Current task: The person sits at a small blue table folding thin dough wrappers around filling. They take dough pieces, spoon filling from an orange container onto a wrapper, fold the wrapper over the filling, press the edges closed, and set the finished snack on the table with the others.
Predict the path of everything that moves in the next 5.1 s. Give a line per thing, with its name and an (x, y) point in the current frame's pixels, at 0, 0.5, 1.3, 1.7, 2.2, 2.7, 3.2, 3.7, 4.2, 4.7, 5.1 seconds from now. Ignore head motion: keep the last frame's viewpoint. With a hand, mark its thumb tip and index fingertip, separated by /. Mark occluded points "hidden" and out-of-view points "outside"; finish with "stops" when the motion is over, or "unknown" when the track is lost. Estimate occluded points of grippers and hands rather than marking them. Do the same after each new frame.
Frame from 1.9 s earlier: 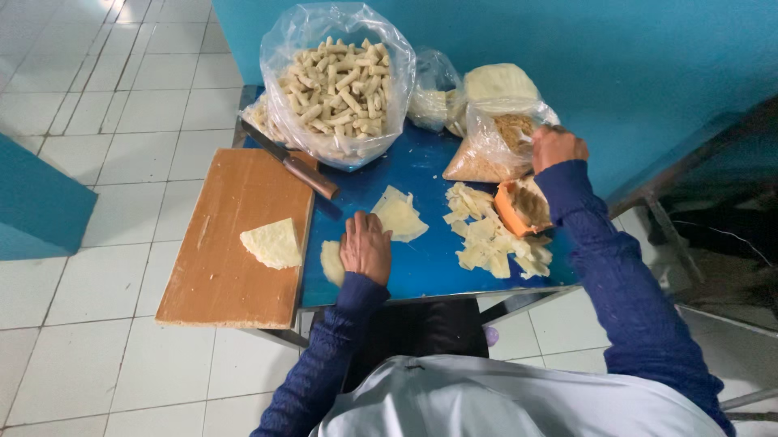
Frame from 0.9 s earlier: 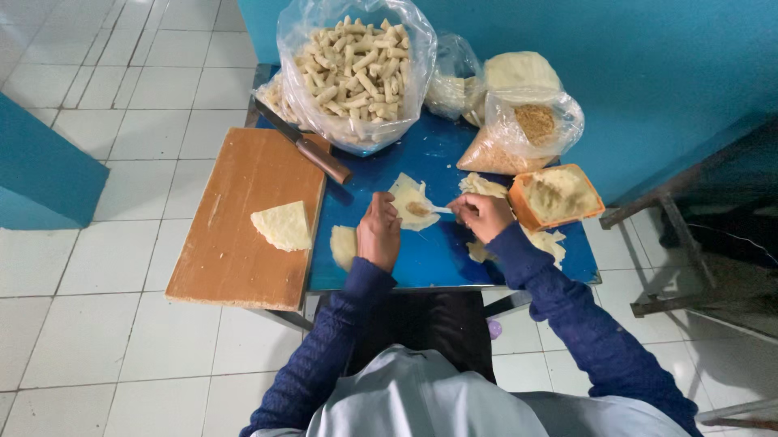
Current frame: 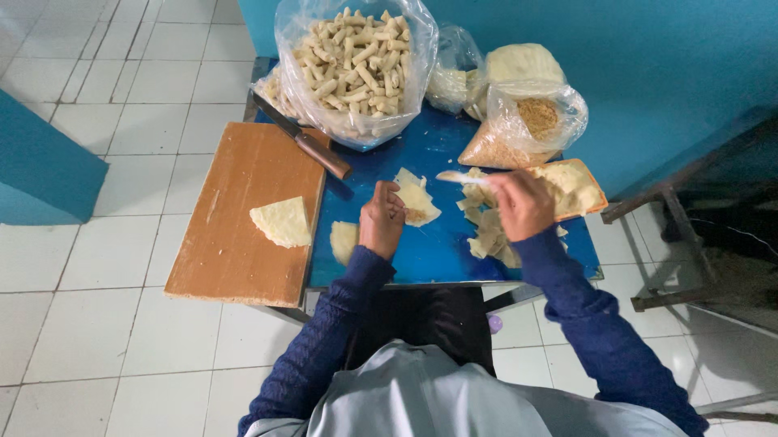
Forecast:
white plastic spoon: (461, 177) (545, 121) (549, 127) (549, 127) (549, 127) (549, 127) (549, 127) (549, 127) (549, 127) (546, 124) (544, 122)
thin dough wrapper: (415, 199) (415, 199) (410, 197) (408, 195) (410, 193) (411, 194) (411, 197) (410, 187) (425, 167) hidden hidden
left hand: (404, 211)/(397, 189) (408, 227)/(402, 203) (411, 229)/(406, 207) (412, 230)/(408, 213) (403, 203)/(405, 201) (406, 204)/(405, 204) (399, 199)/(400, 200) (396, 226)/(403, 212) (398, 224)/(405, 212) (399, 227)/(410, 209) (402, 222)/(410, 210)
right hand: (498, 186)/(490, 180) (526, 164)/(519, 150) (434, 218)/(427, 210) (424, 206)/(427, 203) (419, 205)/(417, 202) (418, 214)/(418, 208) (430, 217)/(419, 203) (430, 189)/(408, 165) (424, 165)/(424, 133) (513, 61)/(505, 46) (548, 135)/(553, 132)

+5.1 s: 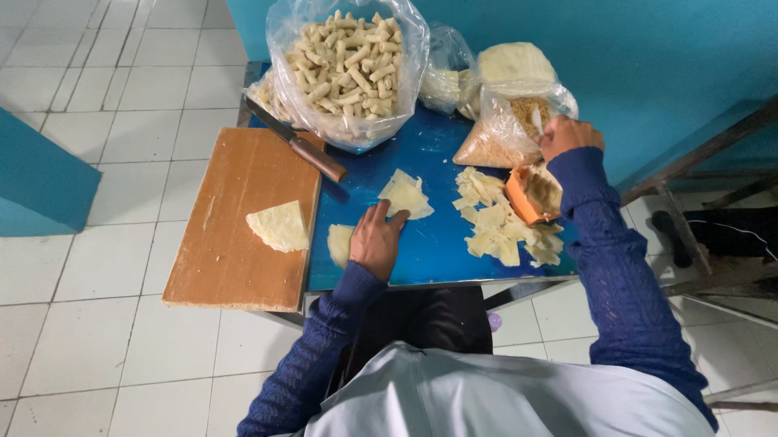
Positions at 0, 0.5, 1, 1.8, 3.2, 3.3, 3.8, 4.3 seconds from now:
white plastic spoon: (537, 120) (528, 120) (531, 125) (544, 115) (481, 157) (539, 125) stops
left hand: (399, 223)/(406, 211) (393, 216)/(378, 206) (384, 210)/(381, 207) (387, 209)/(381, 193) (394, 203)/(392, 187) (397, 214)/(392, 193) (394, 207)/(394, 193) (389, 203)/(394, 194)
right hand: (541, 132)/(546, 130) (541, 129)/(546, 127) (546, 126)/(546, 124) (568, 127)/(565, 122) (506, 172)/(505, 169) (563, 148)/(557, 149) (435, 214)/(434, 199) (435, 204)/(429, 197)

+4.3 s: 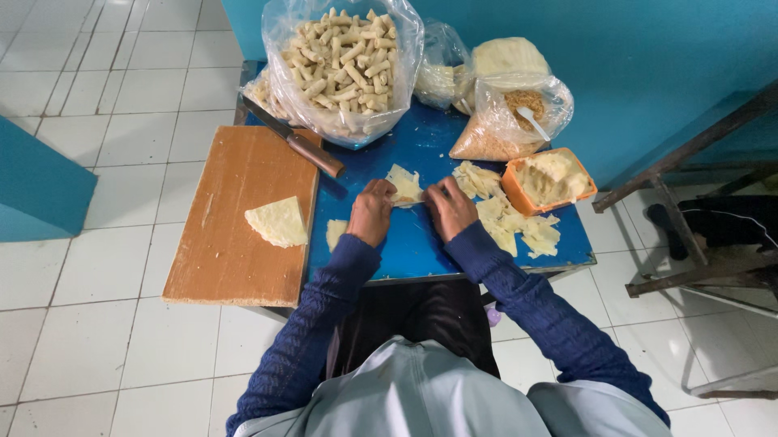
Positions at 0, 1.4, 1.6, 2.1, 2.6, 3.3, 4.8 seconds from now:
thin dough wrapper: (405, 188) (401, 190) (400, 190) (400, 188) (400, 188) (401, 186) (410, 13)
left hand: (387, 199)/(391, 191) (399, 200)/(397, 196) (402, 201)/(397, 195) (396, 193)/(396, 191) (390, 199)/(397, 187) (394, 196)/(395, 193) (391, 191)/(379, 179)
right hand: (432, 200)/(426, 193) (406, 201)/(406, 194) (407, 197)/(404, 191) (402, 198)/(403, 190) (404, 192)/(403, 186) (404, 188)/(402, 185) (456, 45)/outside

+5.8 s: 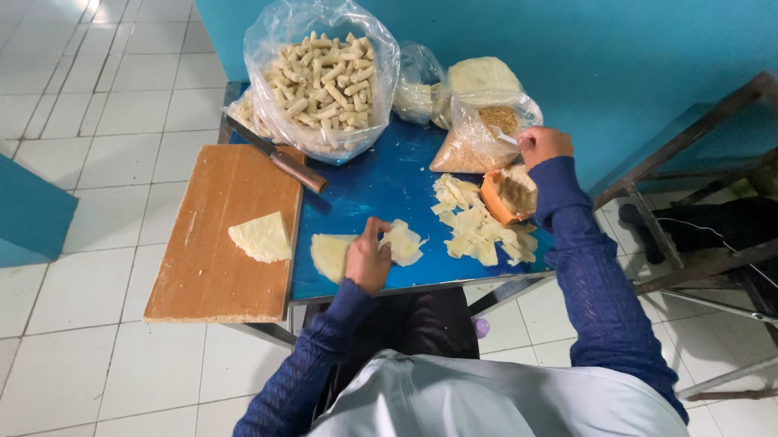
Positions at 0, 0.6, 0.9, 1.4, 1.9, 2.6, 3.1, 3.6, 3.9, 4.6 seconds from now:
white plastic spoon: (506, 138) (522, 135) (521, 136) (414, 245) (403, 257) (510, 139) (505, 134) stops
left hand: (385, 245)/(384, 227) (382, 255)/(369, 228) (376, 257)/(365, 229) (373, 260)/(365, 252) (374, 255)/(372, 256) (381, 254)/(379, 244) (377, 253)/(377, 243) (379, 254)/(378, 241) (381, 254)/(380, 241) (386, 258)/(384, 244)
right hand: (519, 133)/(515, 133) (548, 145)/(544, 140) (548, 153)/(544, 146) (446, 250)/(440, 244) (439, 267)/(428, 258) (538, 165)/(533, 155) (422, 266)/(424, 254) (419, 259)/(424, 253) (419, 257)/(423, 254) (411, 271)/(406, 261)

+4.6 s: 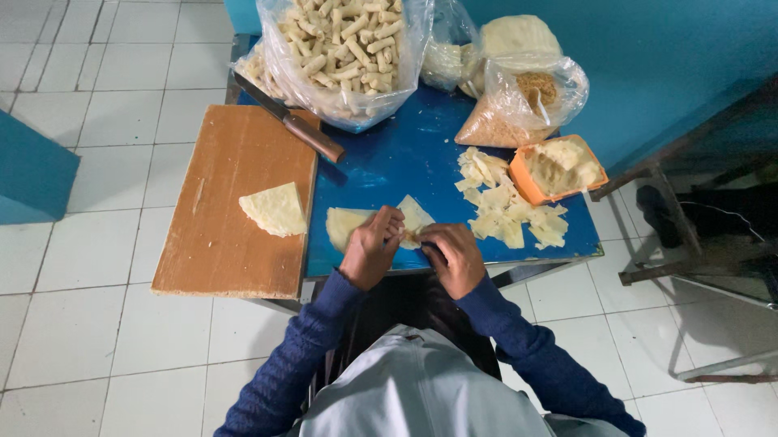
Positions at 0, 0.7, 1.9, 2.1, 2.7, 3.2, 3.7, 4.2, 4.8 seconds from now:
left hand: (400, 233)/(399, 219) (406, 253)/(404, 223) (398, 228)/(400, 226) (395, 225)/(398, 224) (400, 227)/(400, 220) (392, 222)/(398, 219) (394, 226)/(398, 218) (392, 231)/(397, 215) (395, 218)/(397, 216)
right hand: (426, 248)/(421, 237) (424, 243)/(423, 211) (419, 230)/(412, 222) (418, 227)/(416, 219) (410, 227)/(411, 223) (411, 222)/(411, 219) (407, 234)/(410, 222) (410, 226)/(409, 218) (409, 226)/(413, 221)

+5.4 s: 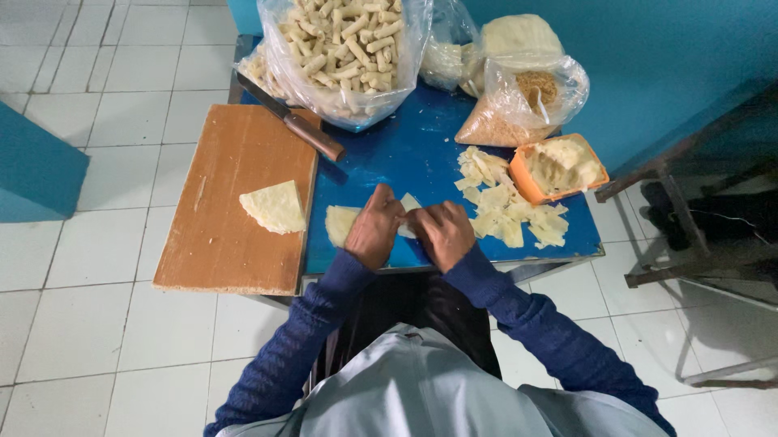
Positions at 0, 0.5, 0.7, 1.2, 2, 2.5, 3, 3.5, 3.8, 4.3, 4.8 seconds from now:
white plastic spoon: (541, 103) (541, 103) (541, 103) (541, 103) (536, 103) (534, 102) (535, 105) (554, 100) (559, 102) (563, 107) (554, 103)
thin dough wrapper: (407, 216) (407, 208) (408, 204) (423, 180) (397, 46) hidden hidden hidden hidden hidden hidden
thin dough wrapper: hidden (413, 221) (413, 221) (413, 221) (413, 221) (425, 208) (411, 219) stops
left hand: (401, 218)/(401, 213) (403, 246)/(406, 223) (404, 248)/(406, 223) (401, 247)/(416, 224) (396, 218)/(384, 207) (420, 199)/(411, 198) (394, 221)/(387, 210) (389, 225)/(387, 203) (384, 228)/(377, 199) stops
right hand: (418, 225)/(414, 216) (428, 215)/(409, 192) (427, 201)/(402, 176) (433, 176)/(426, 144) (440, 44)/(431, 26) (537, 101)/(542, 102) (544, 98)/(542, 98) (575, 108)/(570, 103) (582, 114)/(574, 107) (583, 118)/(578, 110) (576, 109)/(570, 104)

